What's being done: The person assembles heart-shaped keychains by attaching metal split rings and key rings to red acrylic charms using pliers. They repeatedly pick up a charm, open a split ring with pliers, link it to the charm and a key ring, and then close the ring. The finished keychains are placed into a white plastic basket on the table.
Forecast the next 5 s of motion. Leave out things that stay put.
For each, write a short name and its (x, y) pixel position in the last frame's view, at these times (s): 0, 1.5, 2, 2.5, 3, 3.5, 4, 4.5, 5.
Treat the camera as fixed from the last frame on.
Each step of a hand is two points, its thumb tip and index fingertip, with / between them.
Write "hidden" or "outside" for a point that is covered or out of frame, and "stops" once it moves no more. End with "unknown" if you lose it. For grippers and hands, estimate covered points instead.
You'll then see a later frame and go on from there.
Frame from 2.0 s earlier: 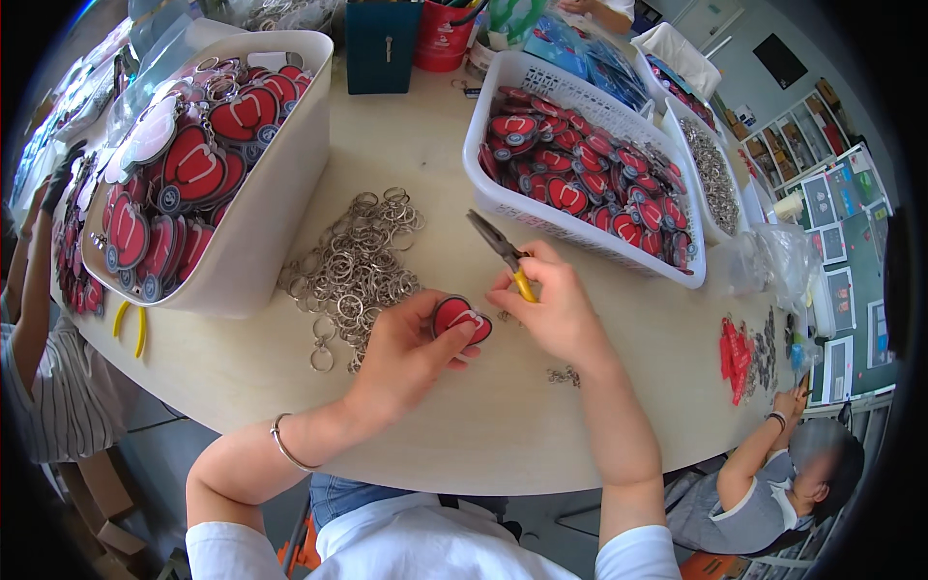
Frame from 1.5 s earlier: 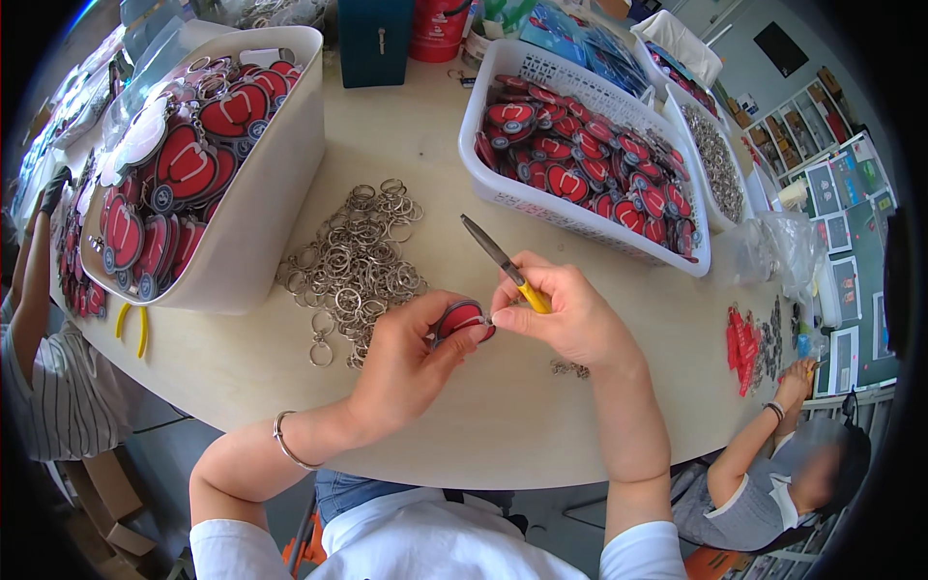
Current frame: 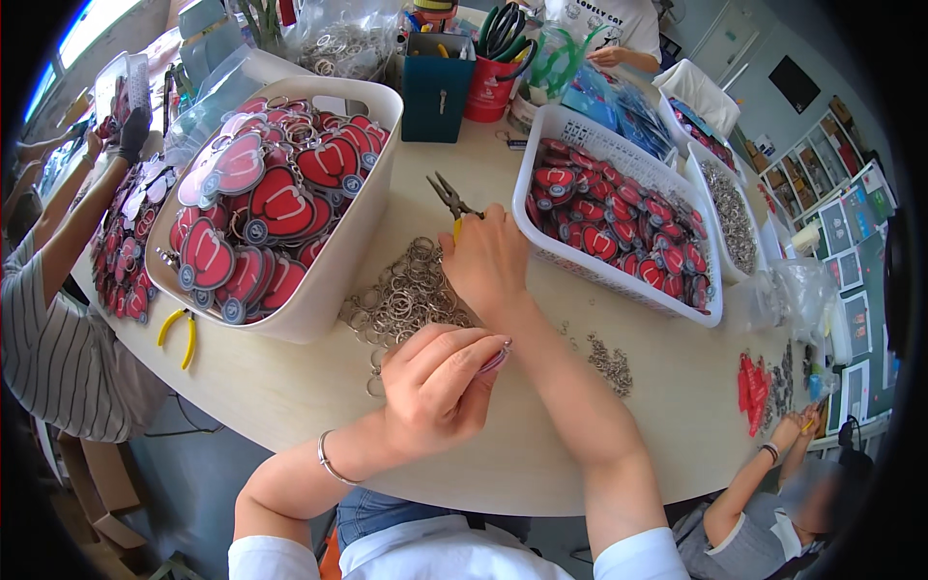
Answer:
yellow-handled pliers: (455, 207) (607, 307) (611, 311) (583, 379) (588, 415) (585, 421) (576, 436) stops
red heart charm: (493, 360) (515, 386) (517, 385) (514, 391) (512, 398) (515, 412) stops
metal key ring with chain: hidden (561, 359) (565, 366) (533, 387) hidden hidden hidden hidden hidden
left hand: (487, 355)/(500, 339) (527, 389)/(528, 377) (530, 390)/(529, 377) (508, 383)/(526, 368) (490, 393)/(525, 366) (493, 410)/(532, 382) (495, 421)/(529, 398) (508, 417)/(533, 402) unknown
right hand: (445, 247)/(466, 241) (562, 357)/(564, 360) (563, 363)/(569, 368) (557, 417)/(585, 401) (579, 437)/(602, 429) (568, 445)/(595, 432) (565, 447)/(581, 437) (560, 447)/(579, 429) (565, 450)/(582, 436)

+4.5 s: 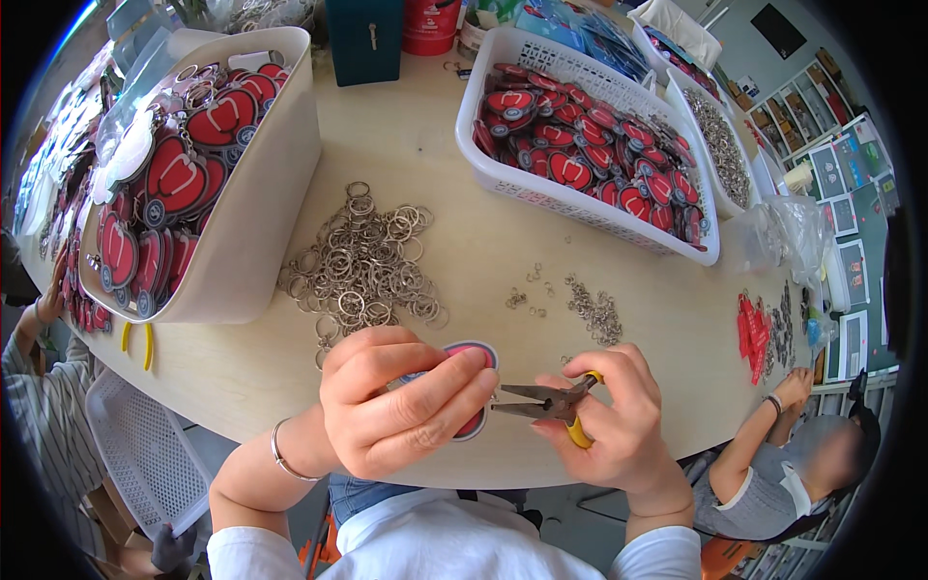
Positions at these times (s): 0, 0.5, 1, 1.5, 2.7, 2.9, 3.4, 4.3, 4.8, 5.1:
yellow-handled pliers: (563, 403) (559, 408) (552, 390) (578, 313) (543, 235) (549, 237) (534, 280) (536, 310) (557, 291) (565, 290)
red heart charm: (465, 391) (470, 382) (473, 373) hidden hidden hidden hidden hidden hidden hidden
red heart charm: hidden hidden hidden hidden (495, 204) (468, 293) (490, 325) (494, 345) (487, 338) (488, 338)
right hand: (537, 417)/(558, 395) (544, 419)/(562, 403) (545, 409)/(567, 399) (556, 350)/(574, 331) (537, 267)/(547, 259) (537, 266)/(547, 257) (524, 330)/(538, 319) (534, 344)/(556, 330) (519, 341)/(537, 327) (524, 342)/(535, 331)

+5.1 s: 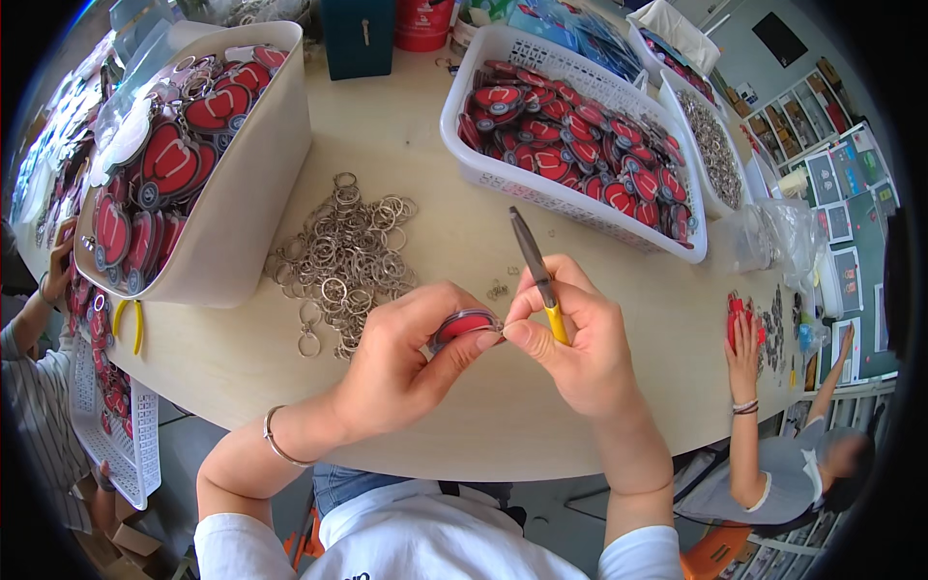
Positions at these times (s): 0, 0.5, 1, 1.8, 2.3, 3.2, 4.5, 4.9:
yellow-handled pliers: (542, 280) (524, 296) (423, 193) (537, 217) (534, 220) (572, 229) (519, 398) (527, 398)
red heart charm: (464, 326) (484, 346) (354, 270) (422, 310) (428, 321) (426, 331) (416, 379) (420, 378)
metal key ring with chain: hidden hidden hidden (475, 281) (471, 290) (495, 287) hidden hidden
left hand: (491, 340)/(479, 331) (475, 345)/(477, 333) (378, 271)/(375, 261) (434, 312)/(433, 302) (447, 324)/(440, 312) (443, 328)/(437, 315) (406, 374)/(427, 357) (416, 372)/(432, 365)
right hand: (500, 331)/(512, 320) (505, 338)/(516, 328) (412, 233)/(431, 228) (491, 274)/(508, 267) (489, 283)/(508, 278) (516, 286)/(537, 285) (505, 414)/(541, 412) (534, 410)/(555, 407)

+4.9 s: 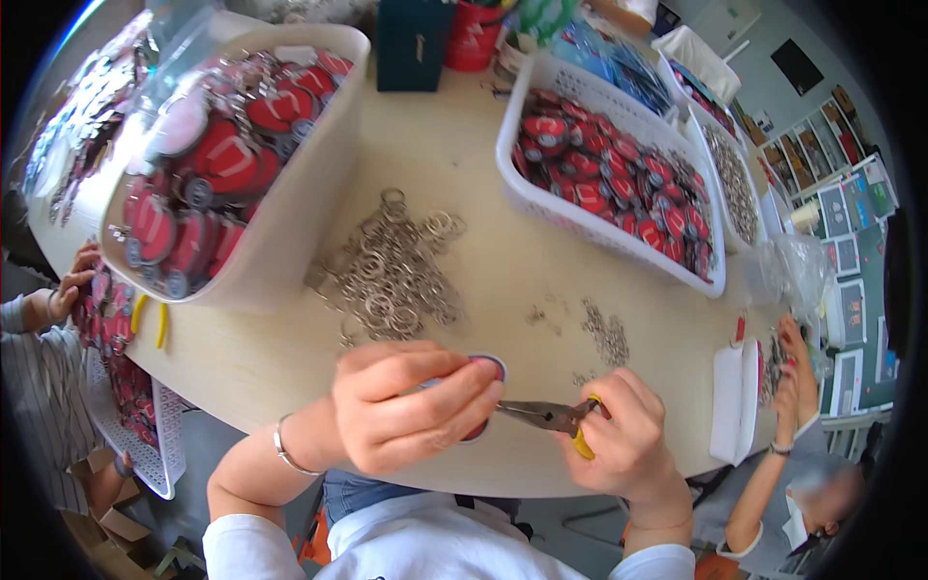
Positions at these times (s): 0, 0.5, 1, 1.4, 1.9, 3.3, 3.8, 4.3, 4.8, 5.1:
yellow-handled pliers: (560, 418) (606, 370) (658, 331) (634, 327) (577, 284) (576, 302) (556, 371) (617, 310) (593, 301) (583, 309)
red heart charm: hidden hidden hidden hidden (591, 168) (515, 362) (505, 392) (523, 343) (519, 353) (508, 359)
left hand: (471, 392)/(490, 385) (226, 95)/(231, 59) (526, 200)/(552, 169) (588, 185)/(609, 185) (579, 170)/(569, 166) (532, 345)/(531, 338) (518, 358)/(530, 375) (538, 355)/(541, 321) (529, 366)/(528, 346) (514, 368)/(522, 348)
right hand: (564, 429)/(586, 427) (575, 402)/(605, 391) (630, 340)/(626, 336) (609, 341)/(611, 337) (559, 317)/(572, 311) (541, 339)/(545, 332) (545, 378)/(567, 367) (561, 359)/(569, 348) (551, 356)/(554, 351) (538, 359)/(548, 353)

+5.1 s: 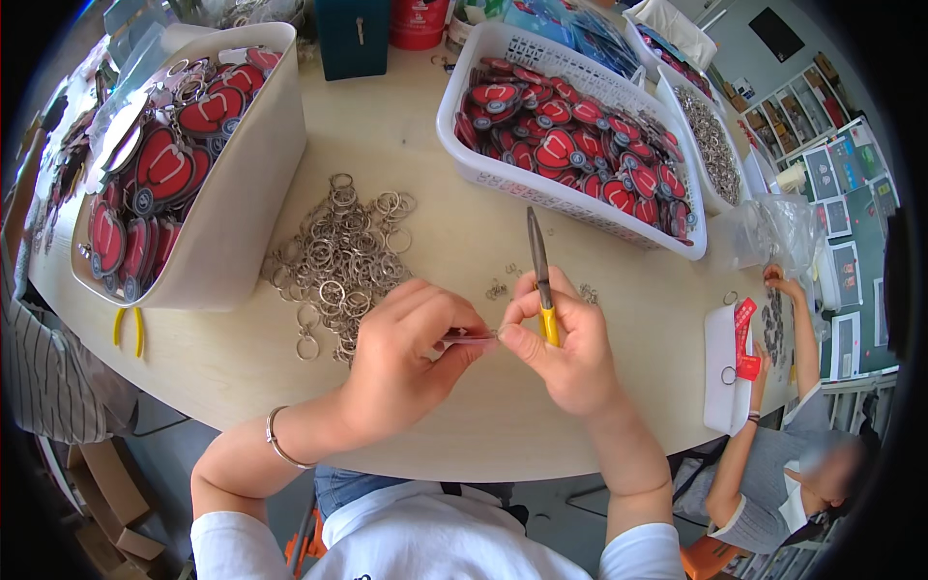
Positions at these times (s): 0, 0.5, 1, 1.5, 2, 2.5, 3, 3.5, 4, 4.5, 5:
yellow-handled pliers: (542, 280) (546, 342) (440, 202) (408, 178) (464, 188) (507, 242) (509, 246) (541, 284) (517, 385) (499, 401) (494, 410)
red heart charm: (464, 339) (472, 352) (420, 343) (433, 338) (424, 328) (419, 345) (419, 351) (414, 357) (410, 384) (401, 391) (408, 400)
metal key ring with chain: hidden hidden hidden hidden (443, 238) (461, 311) (458, 320) (475, 344) hidden hidden hidden
left hand: (473, 348)/(476, 327) (458, 356)/(479, 329) (413, 337)/(423, 324) (420, 335)/(427, 324) (425, 331)/(426, 318) (438, 345)/(432, 332) (436, 355)/(432, 340) (423, 353)/(426, 339) (386, 377)/(421, 350) (382, 384)/(409, 356) (402, 382)/(413, 374)
right hand: (497, 337)/(508, 330) (504, 339)/(517, 330) (429, 244)/(438, 229) (400, 218)/(412, 209) (441, 234)/(450, 225) (451, 309)/(461, 295) (451, 317)/(458, 305) (474, 356)/(485, 325) (502, 413)/(539, 399) (478, 421)/(507, 415) (471, 436)/(506, 428)

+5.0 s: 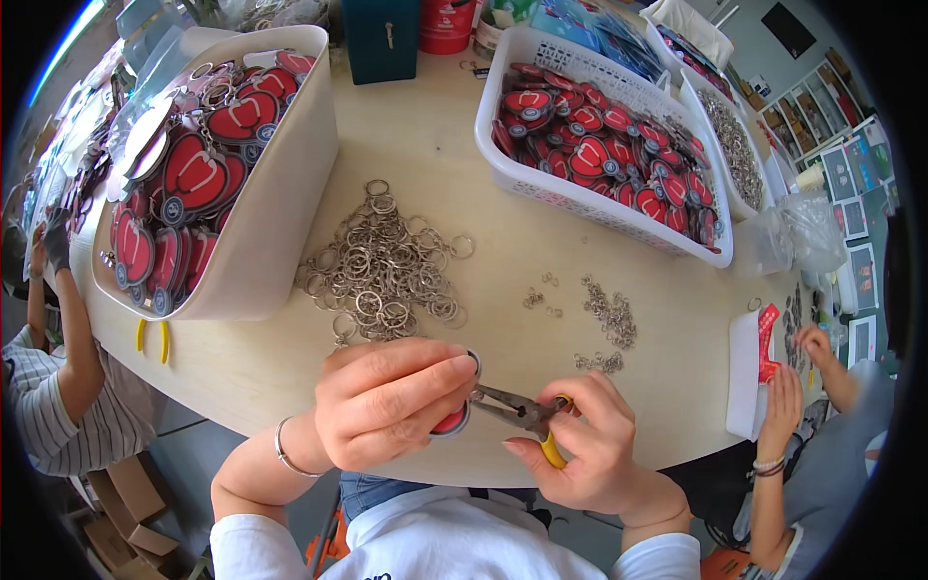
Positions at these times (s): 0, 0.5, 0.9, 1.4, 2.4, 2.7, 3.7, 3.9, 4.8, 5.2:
yellow-handled pliers: (532, 418) (534, 421) (537, 418) (587, 368) (634, 290) (614, 284) (577, 251) (577, 254) (532, 292) (561, 337)
red heart charm: hidden hidden hidden hidden hidden hidden (496, 308) (493, 313) (497, 351) (508, 369)
left hand: (446, 391)/(459, 385) (448, 400)/(451, 396) (456, 401)/(461, 397) (182, 152)/(186, 96) (582, 163)/(609, 146) (575, 164)/(588, 149) (483, 296)/(467, 290) (501, 314)/(491, 282) (506, 357)/(501, 343) (501, 367)/(510, 352)
right hand: (509, 443)/(543, 435) (524, 428)/(544, 427) (530, 433)/(554, 430) (553, 396)/(586, 386) (607, 310)/(607, 304) (593, 311)/(599, 301) (567, 287)/(573, 274) (563, 288)/(571, 281) (533, 347)/(539, 334) (530, 362)/(545, 355)

